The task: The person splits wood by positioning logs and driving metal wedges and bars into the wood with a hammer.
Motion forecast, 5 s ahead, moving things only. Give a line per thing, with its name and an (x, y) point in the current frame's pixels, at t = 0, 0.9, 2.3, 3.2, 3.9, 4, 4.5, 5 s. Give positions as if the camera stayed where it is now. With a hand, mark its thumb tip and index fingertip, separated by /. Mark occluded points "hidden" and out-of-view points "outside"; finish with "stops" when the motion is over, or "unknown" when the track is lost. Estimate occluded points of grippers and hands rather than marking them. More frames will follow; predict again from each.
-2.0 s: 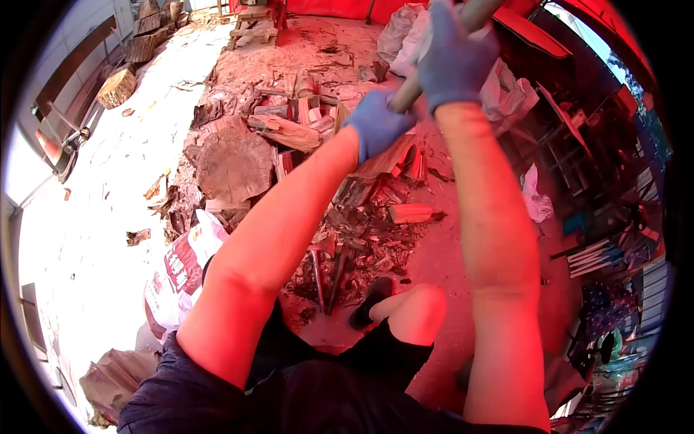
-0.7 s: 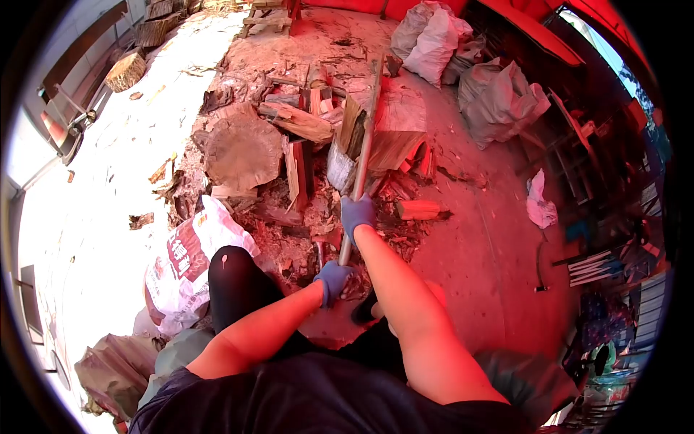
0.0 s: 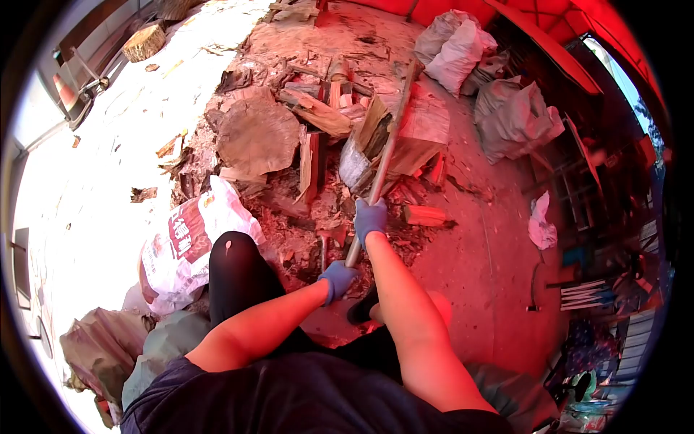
splitting wedge with shiny steel handle: (324, 253) (324, 253) (338, 136) (402, 81) (403, 85) (398, 83) (394, 89) (392, 91)
short sledgehammer with dark handle: hidden hidden (345, 269) (386, 269) (456, 61) (442, 61) (443, 29) (459, 4)
left hand: (363, 270)/(359, 276) (349, 167)/(350, 164) (336, 156)/(334, 162) (398, 104)/(395, 112) (417, 112)/(412, 117) (413, 109)/(409, 115) (412, 115)/(407, 121) (409, 115)/(405, 121)
right hand: (360, 199)/(368, 200) (348, 273)/(350, 283) (379, 293)/(384, 296) (387, 252)/(384, 256) (460, 92)/(453, 107) (449, 88)/(444, 103) (460, 60)/(450, 79) (480, 36)/(463, 55)

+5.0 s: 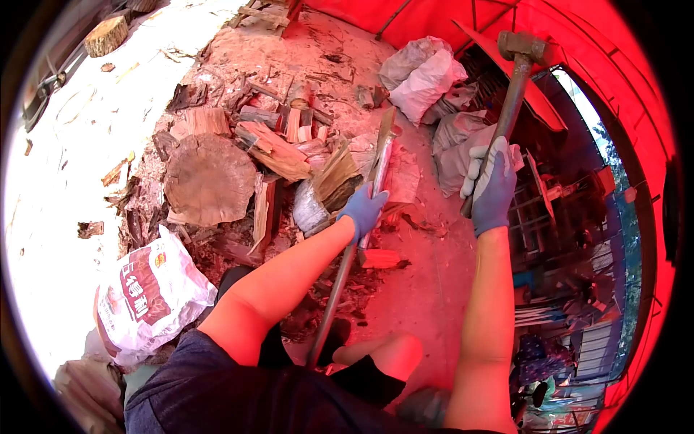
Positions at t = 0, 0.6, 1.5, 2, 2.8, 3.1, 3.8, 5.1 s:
short sledgehammer with dark handle: (504, 119) (514, 114) (418, 172) (654, 159) (570, 132) (460, 171) (441, 173) (476, 134)
left hand: (386, 194)/(380, 199) (384, 209)/(371, 216) (379, 213)/(361, 219) stops
right hand: (500, 143)/(472, 158) (516, 138)/(487, 156) (419, 184)/(411, 210) (623, 148)/(592, 126) (525, 151)/(504, 149) (471, 187)/(452, 218) (449, 192)/(433, 223) (460, 156)/(447, 172)

